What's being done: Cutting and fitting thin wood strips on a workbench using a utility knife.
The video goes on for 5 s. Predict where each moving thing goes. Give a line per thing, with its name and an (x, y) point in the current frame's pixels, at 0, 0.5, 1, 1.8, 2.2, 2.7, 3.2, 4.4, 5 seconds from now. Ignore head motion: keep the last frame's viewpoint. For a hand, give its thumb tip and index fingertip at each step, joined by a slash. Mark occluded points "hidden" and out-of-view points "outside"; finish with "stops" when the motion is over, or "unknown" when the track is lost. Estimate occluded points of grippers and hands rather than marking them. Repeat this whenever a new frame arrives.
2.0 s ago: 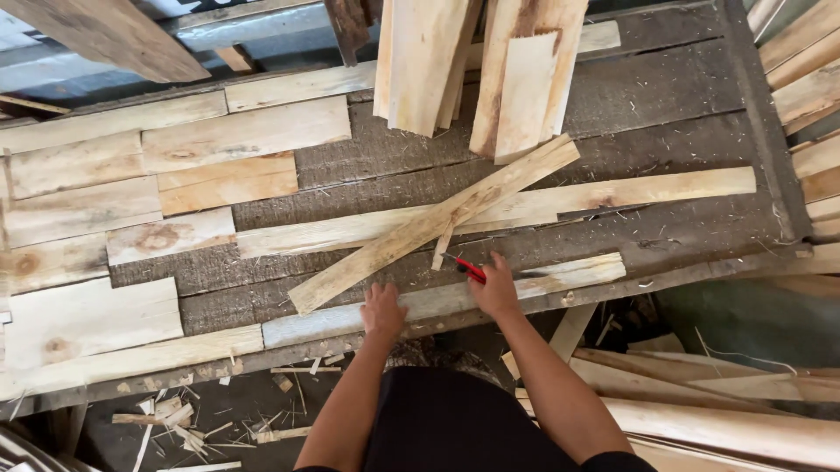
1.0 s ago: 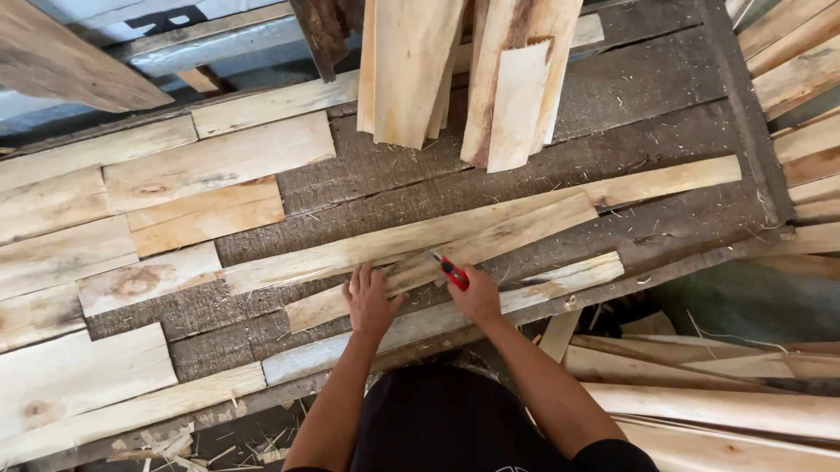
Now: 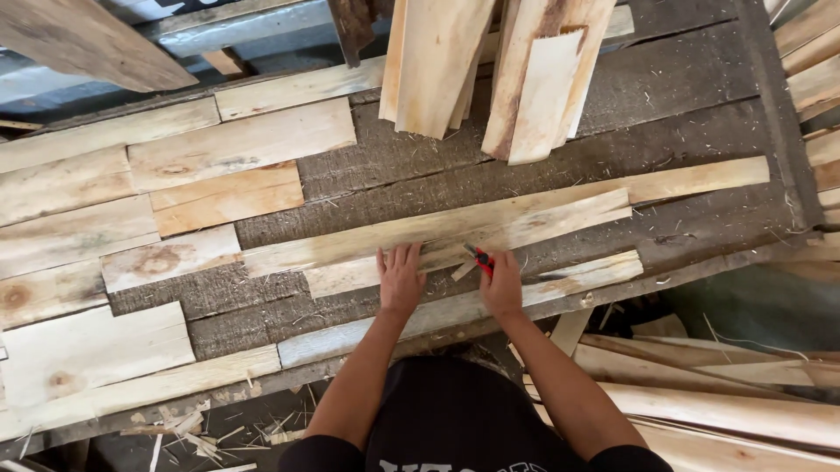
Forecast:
red utility knife: (482, 260) (471, 260) (481, 259) (628, 244) (629, 250) (638, 245) (638, 246) (620, 256) (549, 260)
medium-length speckled wood strip: (469, 244) (464, 252) (470, 253) (484, 264) (490, 264) (491, 265) (487, 265) (491, 281) (496, 282)
left hand: (424, 275)/(417, 241) (417, 276)/(415, 242) (424, 282)/(422, 248) (450, 290)/(446, 257) (541, 277)/(537, 238) (542, 278)/(538, 243) (539, 282)/(535, 243) (526, 296)/(523, 259) (524, 297)/(526, 259)
right hand: (486, 268)/(490, 257) (479, 271)/(482, 252) (489, 271)/(491, 250) (612, 232)/(609, 241) (623, 235)/(620, 240) (637, 231)/(627, 230) (633, 229)/(627, 231) (604, 254)/(610, 260) (545, 268)/(553, 256)

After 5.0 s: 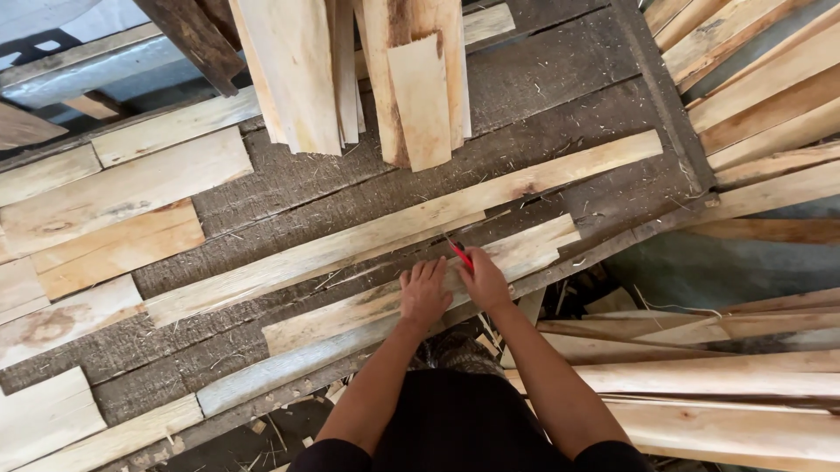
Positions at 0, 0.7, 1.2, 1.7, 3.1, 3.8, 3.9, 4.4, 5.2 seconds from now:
red utility knife: (462, 256) (504, 238) (554, 226) (578, 212) (586, 212) stops
medium-length speckled wood strip: (423, 285) (474, 272) (528, 257) (557, 245) (562, 240) (564, 240) stops
left hand: (448, 296)/(443, 258) (497, 284)/(492, 247) (536, 267)/(531, 236) (528, 270)/(522, 246) (533, 272)/(530, 242) (536, 274)/(533, 241) stops
right hand: (459, 264)/(466, 251) (501, 250)/(513, 240) (551, 237)/(563, 228) (577, 226)/(587, 216) (585, 220)/(594, 209) (587, 221)/(597, 210) (587, 221)/(597, 210) (586, 219)/(596, 207) (585, 218)/(600, 203)

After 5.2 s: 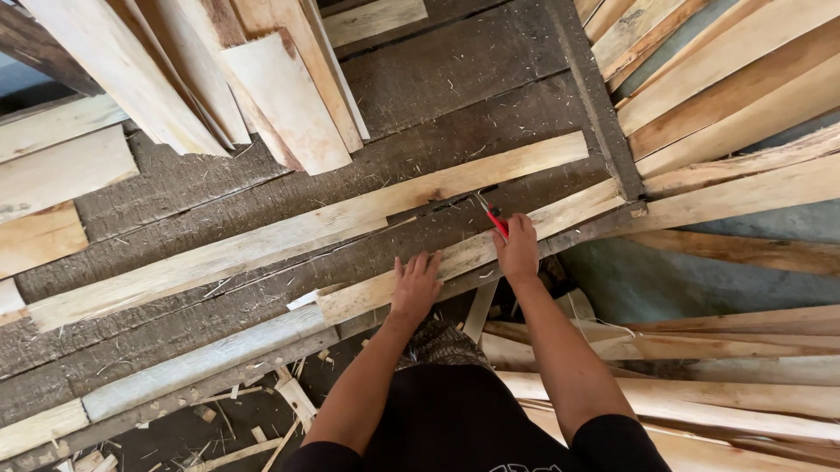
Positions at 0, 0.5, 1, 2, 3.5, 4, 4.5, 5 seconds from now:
red utility knife: (496, 222) (497, 225) (500, 231) (493, 239) (482, 270) (472, 274) stops
right hand: (492, 233)/(509, 218) (491, 235)/(508, 221) (495, 242)/(511, 227) (492, 250)/(501, 233) (480, 278)/(490, 276) (477, 295)/(478, 258) stops

